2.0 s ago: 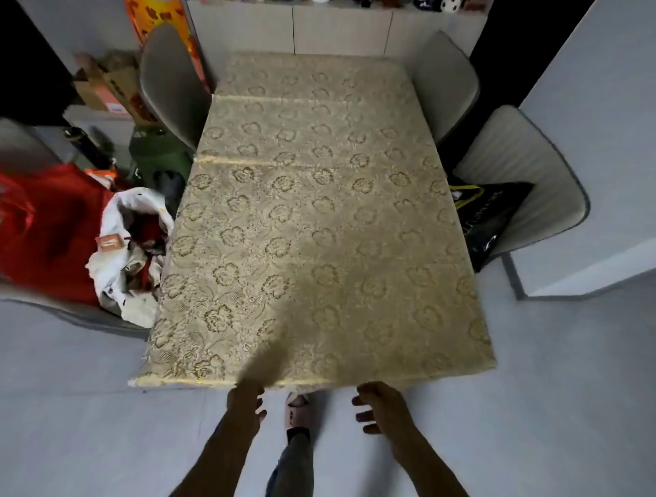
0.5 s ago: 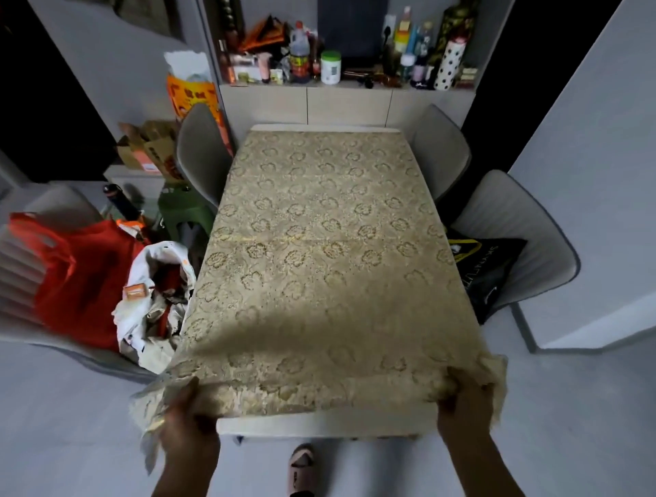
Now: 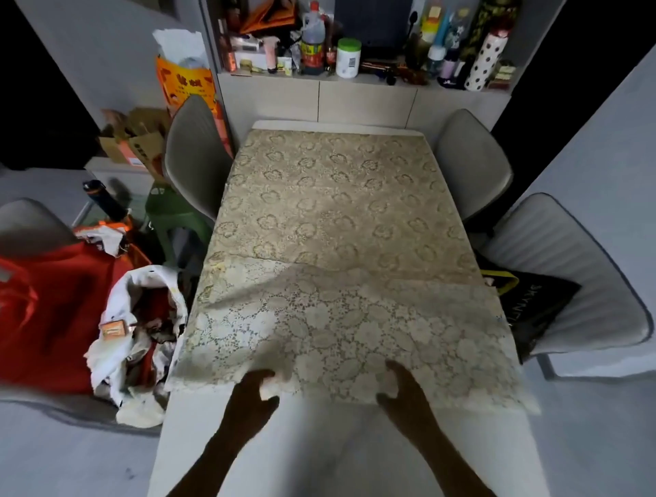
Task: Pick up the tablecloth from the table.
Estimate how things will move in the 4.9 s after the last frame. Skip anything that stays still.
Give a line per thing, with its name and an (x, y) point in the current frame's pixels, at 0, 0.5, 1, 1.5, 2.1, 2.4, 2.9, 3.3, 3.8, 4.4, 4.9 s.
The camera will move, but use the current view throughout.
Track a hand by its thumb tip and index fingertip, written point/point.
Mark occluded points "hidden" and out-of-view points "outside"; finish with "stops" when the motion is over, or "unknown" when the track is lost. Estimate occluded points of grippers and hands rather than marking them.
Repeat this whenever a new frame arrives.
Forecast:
gold and cream lace tablecloth: (338, 272) (339, 272) (347, 343) (337, 326) (336, 317) (328, 291) (336, 292) (379, 323) (390, 334) (371, 304) (370, 301)
left hand: (277, 392)/(273, 369) (272, 442)/(285, 430) outside (289, 385)/(291, 347) (277, 353)/(277, 353) (266, 308)/(253, 275) (311, 467)/(311, 415) (390, 488)/(386, 437) (354, 457)/(351, 426) (282, 305)/(286, 279) (285, 282)/(288, 273)
right hand: (377, 389)/(389, 358) (398, 456)/(392, 429) outside (402, 380)/(396, 350) (402, 349)/(399, 348) (369, 290)/(372, 261) (427, 448)/(413, 424) outside/(504, 484) (430, 447)/(417, 430) (359, 299)/(355, 279) (395, 284)/(393, 278)

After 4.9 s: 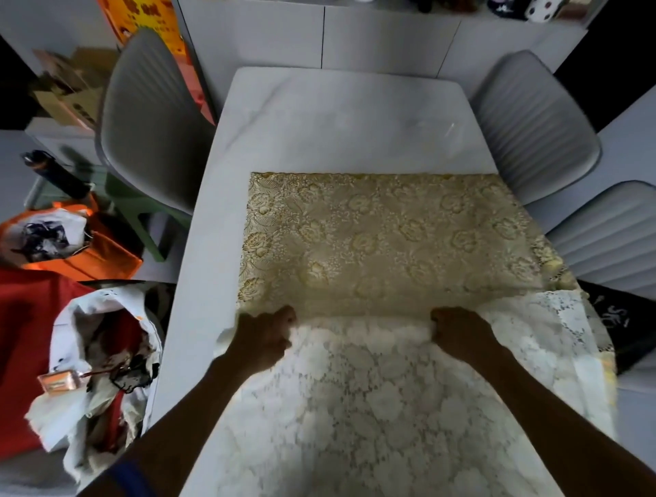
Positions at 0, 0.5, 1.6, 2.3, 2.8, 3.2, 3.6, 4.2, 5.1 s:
gold and cream lace tablecloth: (400, 333) (410, 335) (415, 434) (381, 328) (384, 332) (379, 331) (396, 355) outside hidden
left hand: (290, 326)/(293, 311) (284, 416)/(263, 374) outside (316, 308)/(311, 274) (320, 307)/(319, 294) (278, 267)/(268, 247) (241, 444)/(220, 415) outside unknown
right hand: (439, 320)/(434, 308) (366, 426)/(363, 389) outside (460, 309)/(452, 274) (473, 314)/(467, 295) (450, 244)/(460, 213) outside outside unknown

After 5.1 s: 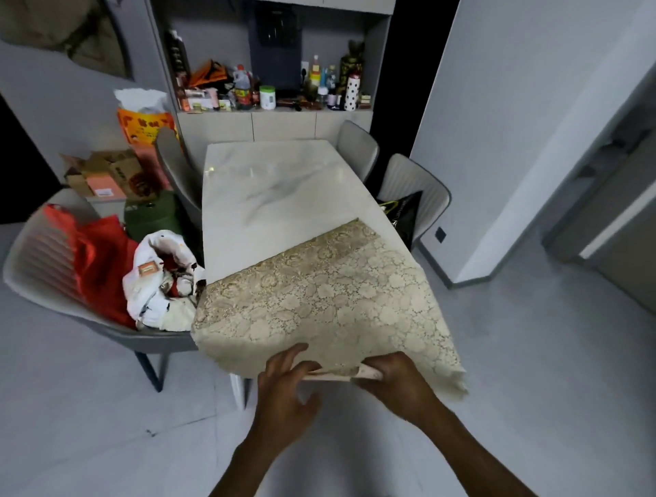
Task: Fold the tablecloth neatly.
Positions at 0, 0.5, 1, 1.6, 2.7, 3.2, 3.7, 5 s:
gold and cream lace tablecloth: (333, 305) (469, 494) outside outside outside outside outside outside
left hand: (319, 399)/(323, 367) (355, 464)/(343, 475) outside outside outside outside outside outside
right hand: (355, 379)/(358, 379) (533, 425)/(547, 439) outside outside/(550, 496) outside outside (557, 496)/outside outside

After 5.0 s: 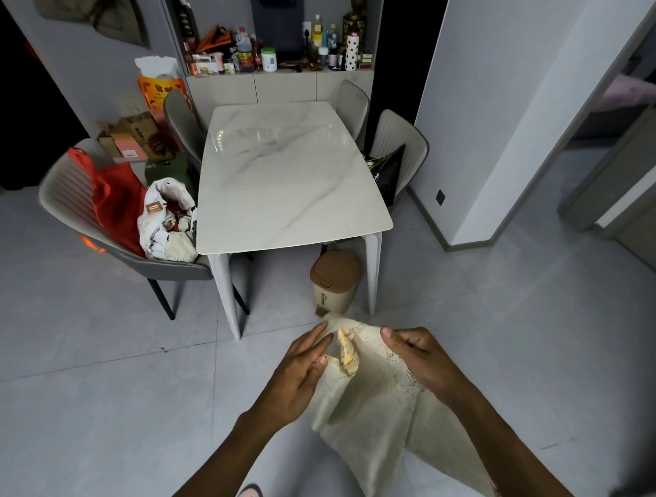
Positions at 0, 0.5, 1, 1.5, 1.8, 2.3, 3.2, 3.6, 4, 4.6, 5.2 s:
gold and cream lace tablecloth: (379, 410) (376, 384) (316, 365) (298, 377) (300, 393) (310, 388) (296, 394) (306, 401) (291, 366) (281, 359) (304, 386)
left hand: (328, 357)/(336, 332) (328, 335)/(327, 336) (338, 325)/(337, 320) (292, 310)/(291, 310) (288, 313)/(281, 323) (282, 319)/(272, 329) (259, 342)/(272, 338) (284, 334)/(291, 325) (284, 312)/(285, 302) (284, 305)/(285, 300) (279, 304)/(281, 289)
right hand: (382, 329)/(413, 354) (405, 347)/(422, 365) (352, 347)/(349, 326) (329, 330)/(330, 327) (303, 354)/(305, 337) (357, 330)/(357, 319) (316, 341)/(306, 343) (325, 341)/(321, 345) (383, 347)/(377, 342) (287, 307)/(284, 312) (299, 317)/(301, 331)

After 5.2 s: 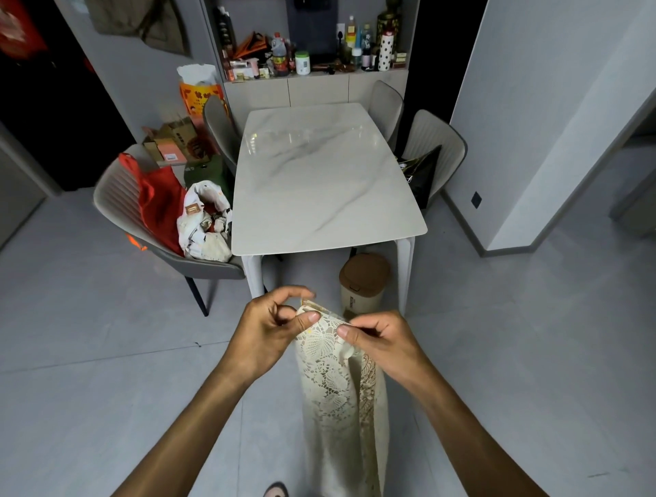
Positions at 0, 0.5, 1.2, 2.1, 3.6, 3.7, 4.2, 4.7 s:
gold and cream lace tablecloth: (343, 400) (348, 383) (330, 334) (336, 301) (363, 363) (364, 366) (394, 376) (405, 369)
left hand: (319, 314)/(321, 299) (341, 307)/(331, 317) (339, 232)/(329, 247) (258, 178)/(255, 185) (314, 347)/(321, 360) (337, 354)/(334, 362) (387, 415)/(367, 403) (409, 409)/(382, 386)
right hand: (338, 328)/(340, 342) (347, 338)/(355, 322) (326, 352)/(363, 324) (420, 316)/(412, 326) (427, 298)/(411, 290) (429, 303)/(415, 293) (442, 322)/(435, 309) (441, 319)/(437, 311)

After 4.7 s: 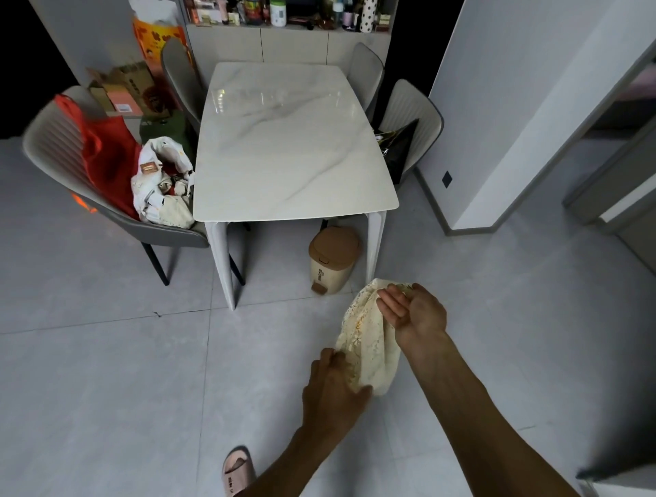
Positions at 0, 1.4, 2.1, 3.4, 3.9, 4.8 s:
gold and cream lace tablecloth: (369, 338) (292, 313) (288, 313) (300, 283) (305, 307) (244, 211)
left hand: (371, 376)/(345, 355) (235, 285)/(235, 283) (213, 255)/(215, 249) (206, 239)/(211, 255) (213, 247)/(226, 254) (161, 129)/(164, 133)
right hand: (407, 290)/(404, 283) (398, 292)/(385, 287) (391, 280)/(399, 283) (429, 194)/(398, 199) (405, 232)/(390, 243) (340, 130)/(335, 137)

